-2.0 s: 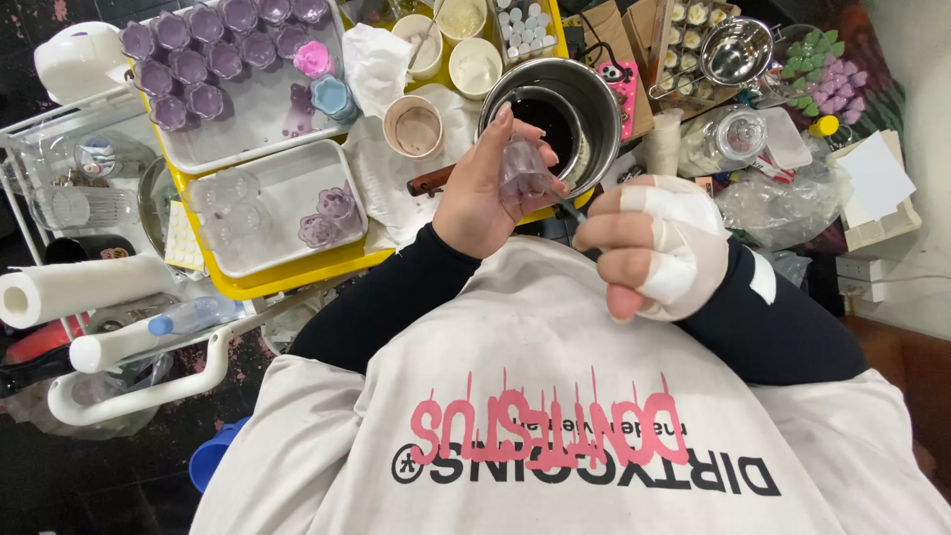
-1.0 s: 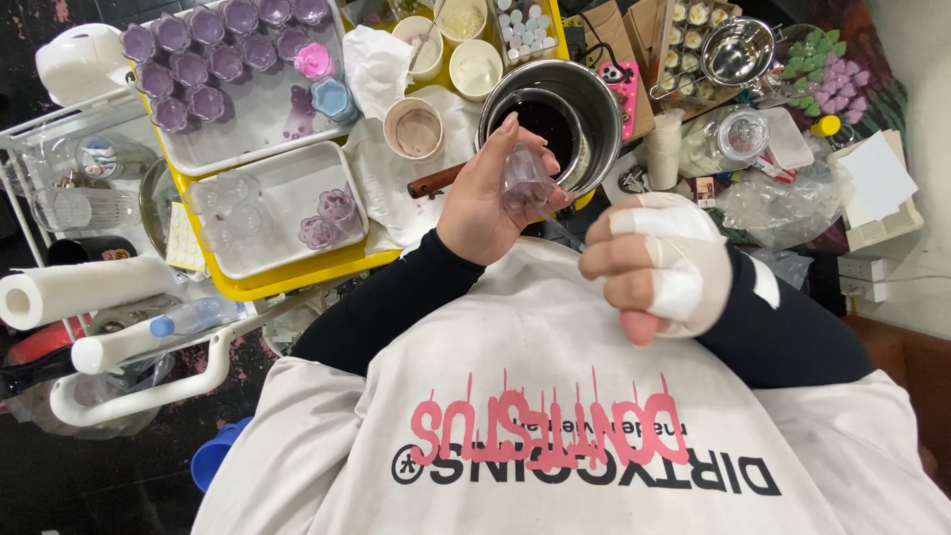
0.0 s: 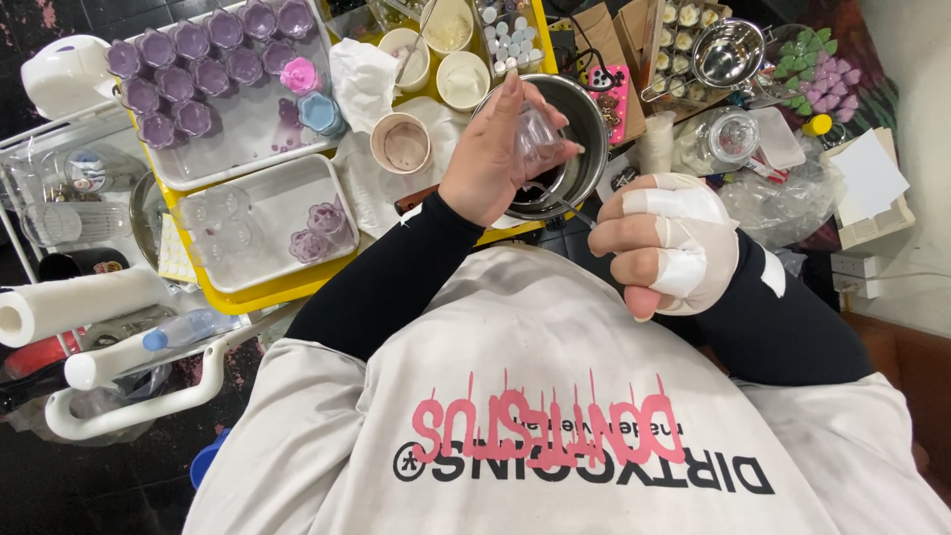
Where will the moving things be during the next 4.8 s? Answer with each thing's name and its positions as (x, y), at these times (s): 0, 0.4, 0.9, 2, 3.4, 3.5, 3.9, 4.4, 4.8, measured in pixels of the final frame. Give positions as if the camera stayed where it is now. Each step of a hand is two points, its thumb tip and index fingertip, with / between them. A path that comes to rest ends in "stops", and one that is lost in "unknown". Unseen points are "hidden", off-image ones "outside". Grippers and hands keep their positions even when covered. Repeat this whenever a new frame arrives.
clear plastic flower mold: (536, 137) (519, 133) (521, 154) (524, 163) (516, 181) (515, 181) (511, 181) (507, 163) (512, 166)
thin metal spoon: (572, 208) (584, 187) (577, 211) (583, 201) (524, 224) (517, 228) (533, 226) (547, 220) (548, 216)
left hand: (504, 80)/(536, 108) (475, 82)/(520, 104) (482, 101)/(526, 125) (481, 112)/(521, 136) (491, 113)/(529, 154) (485, 113)/(525, 152) (475, 109)/(523, 151) (459, 100)/(516, 134) (464, 101)/(515, 136)
right hand: (617, 321)/(624, 269) (671, 286)/(663, 248) (640, 297)/(640, 262) (630, 282)/(625, 249) (521, 364)/(540, 310) (511, 376)/(531, 322) (540, 367)/(556, 297) (574, 335)/(585, 287) (564, 335)/(582, 281)

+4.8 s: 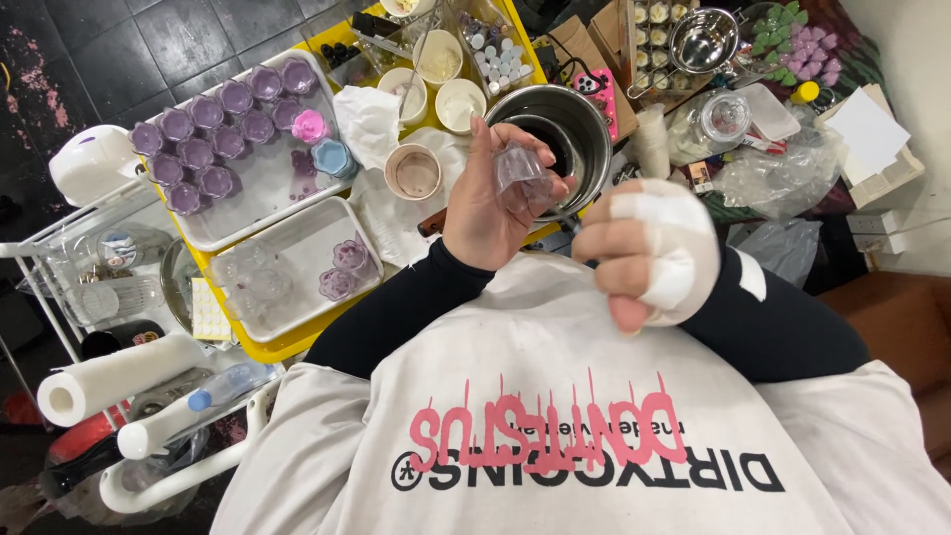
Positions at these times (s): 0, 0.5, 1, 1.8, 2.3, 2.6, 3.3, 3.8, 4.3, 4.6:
clear plastic flower mold: (522, 177) (523, 176) (518, 158) (526, 177) (531, 182) (540, 182) (544, 192) stops
thin metal spoon: (568, 220) (552, 220) (587, 217) (553, 221) (556, 232) (552, 229) (551, 233) (554, 238) (562, 240) (558, 254)
left hand: (468, 123)/(520, 148) (492, 128)/(530, 146) (499, 119)/(534, 117) (515, 136)/(517, 147) (523, 141)/(528, 148) (528, 141)/(545, 150) (531, 136)/(555, 167) (521, 131)/(550, 164) stops
right hand: (601, 333)/(610, 278) (580, 352)/(583, 292) (671, 360)/(650, 287) (592, 357)/(594, 293) (625, 385)/(615, 309) (586, 383)/(582, 318) (591, 382)/(605, 331) (596, 393)/(593, 325) (606, 403)/(609, 325) (604, 411)/(605, 337)

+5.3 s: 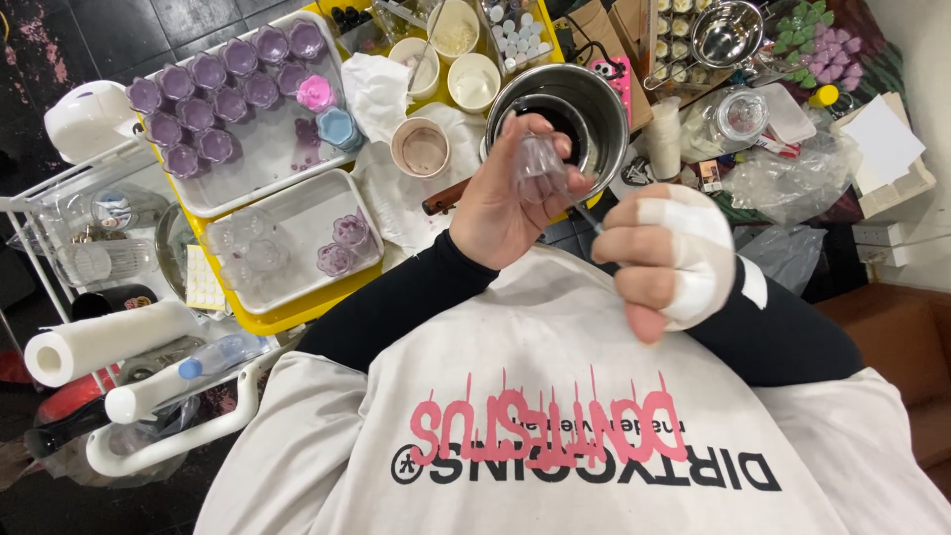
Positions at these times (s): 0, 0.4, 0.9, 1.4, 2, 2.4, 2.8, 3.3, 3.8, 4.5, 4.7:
thin metal spoon: (584, 214) (595, 202) (589, 187) (566, 209) (586, 207) (589, 202) (587, 213) (582, 209) (594, 196) (582, 214) (594, 200)
left hand: (504, 121)/(542, 137) (504, 119)/(535, 127) (505, 118)/(533, 124) (501, 114)/(534, 126) (501, 120)/(532, 128) (502, 119)/(533, 128) (502, 122)/(531, 130) (500, 119)/(531, 127) (494, 128)/(535, 113) stops
right hand: (623, 350)/(621, 279) (654, 341)/(648, 273) (655, 322)/(642, 252) (618, 349)/(611, 277) (661, 345)/(639, 273) (665, 322)/(643, 259) (683, 338)/(654, 273) (667, 326)/(639, 262) (672, 307)/(650, 247) (668, 340)/(640, 275) (667, 331)/(647, 260)

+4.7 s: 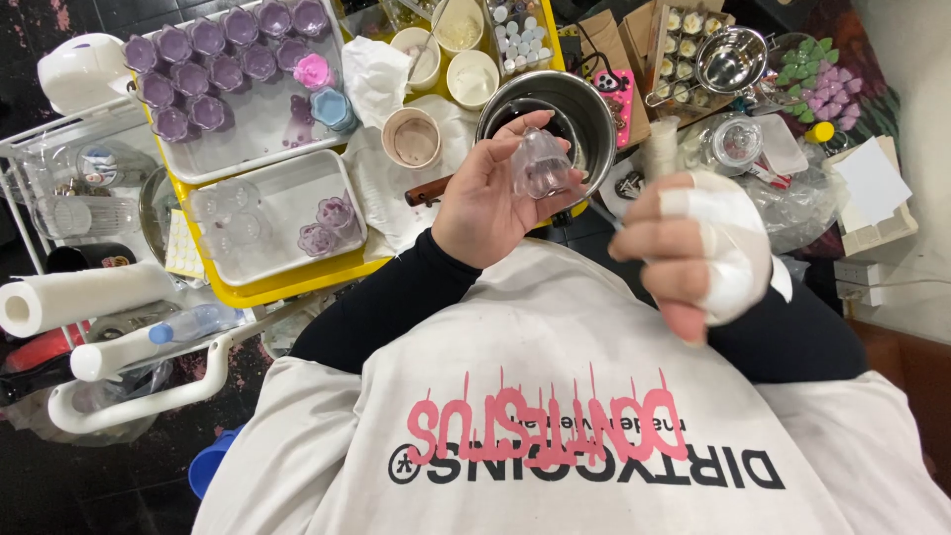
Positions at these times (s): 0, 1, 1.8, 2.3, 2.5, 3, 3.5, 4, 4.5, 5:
clear plastic flower mold: (541, 165) (546, 178) (547, 184) (545, 186) (541, 182) (540, 183) (538, 184) (456, 189) (341, 262) (245, 273)
thin metal spoon: (600, 210) (587, 208) (580, 211) (582, 243) (618, 228) (571, 230) (564, 229) (656, 156) (554, 174) (542, 161)
left hand: (509, 139)/(546, 114) (509, 148)/(549, 137) (525, 146)/(560, 143) (528, 146)/(560, 146) (515, 143)/(553, 145) (515, 149)/(552, 149) (509, 147)/(546, 154) (467, 242)/(451, 149) (349, 281)/(331, 242) (261, 266)/(240, 262)
right hand: (662, 347)/(648, 274) (676, 270)/(646, 242) (634, 334)/(628, 269) (686, 391)/(654, 310) (784, 360)/(705, 292) (656, 364)/(633, 296) (644, 363)/(623, 296) (856, 168)/(776, 172) (575, 163)/(575, 168) (566, 157)/(564, 164)

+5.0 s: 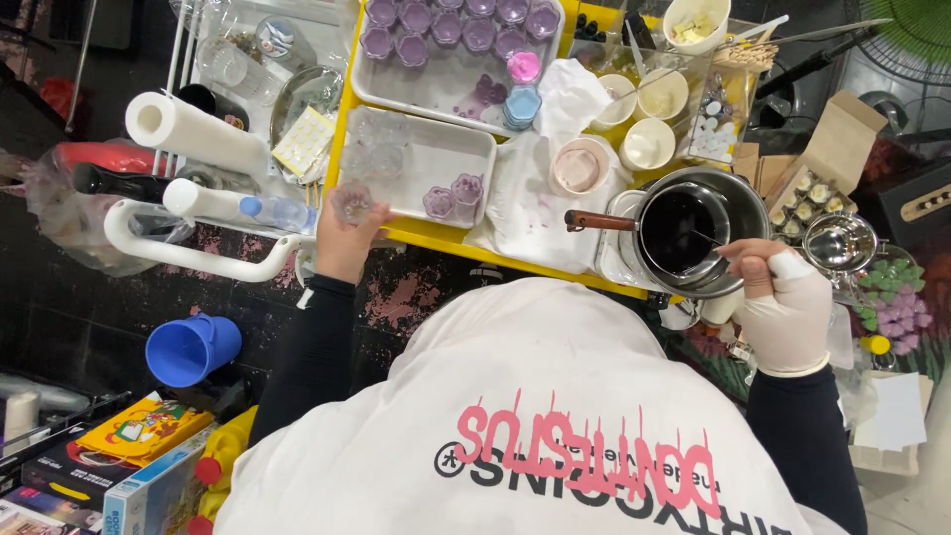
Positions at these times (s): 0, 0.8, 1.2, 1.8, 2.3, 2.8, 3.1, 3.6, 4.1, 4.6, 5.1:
thin metal spoon: (710, 244) (710, 227) (710, 222) (697, 246) (696, 243) (724, 280) (741, 260) (775, 256) (798, 270) (754, 303) (703, 302)
purple wax-coated flower mold: (440, 202) (440, 202) (440, 202) (440, 202) (429, 213) (545, 218) (607, 236) (626, 244) (651, 241) (666, 251) (649, 256)
left hand: (384, 207)/(365, 195) (389, 197)/(346, 193) (386, 207)/(334, 201) (455, 228)/(418, 197) (451, 226)/(418, 202) (560, 245)/(548, 189) (618, 269)/(615, 213) (635, 275)/(635, 220) (654, 242)/(660, 224) (670, 285)/(685, 220) (661, 285)/(666, 228)
right hand: (739, 252)/(727, 255) (745, 240)/(734, 245) (744, 236)/(735, 241) (719, 249)/(718, 250) (716, 263)/(715, 268) (767, 286)/(742, 286) (771, 295)/(754, 288) (841, 317)/(802, 300) (930, 314)/(866, 303) (769, 374)/(765, 359) (653, 385)/(684, 370)

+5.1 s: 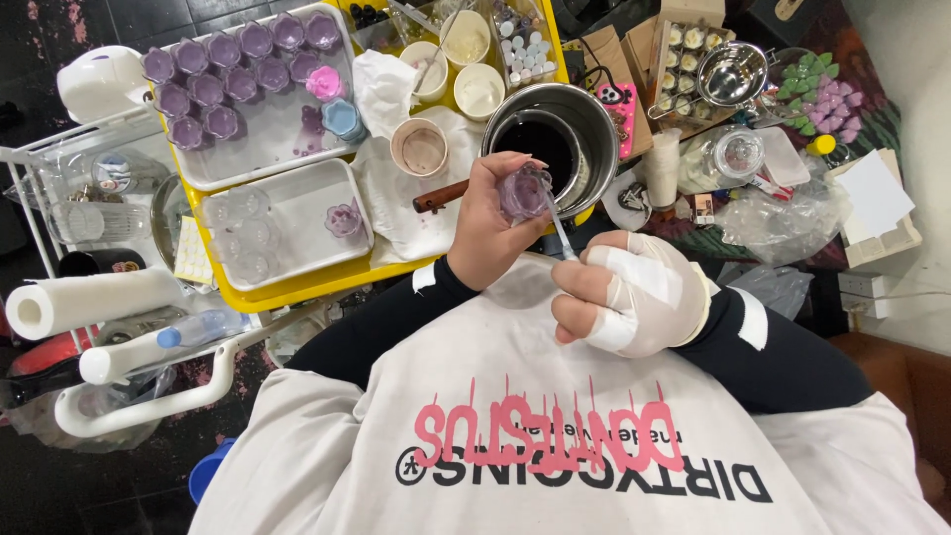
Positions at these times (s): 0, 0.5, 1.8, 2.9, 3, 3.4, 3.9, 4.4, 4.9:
purple wax-coated flower mold: (525, 195) (521, 186) (523, 174) (530, 185) (530, 183) (530, 176) (533, 184) stops
left hand: (548, 217)/(522, 162) (553, 206)/(526, 152) (559, 197)/(508, 123) (556, 189)/(522, 159) (561, 185)/(519, 155) (559, 192)/(527, 142) (559, 196)/(527, 161) (564, 195)/(523, 157) (558, 200)/(534, 152)
right hand: (552, 326)/(563, 302) (580, 343)/(587, 310) (583, 339)/(593, 306) (550, 325)/(562, 298) (556, 325)/(568, 300) (558, 332)/(577, 304) (542, 337)/(566, 311) (586, 317)/(595, 296) (555, 340)/(575, 313)

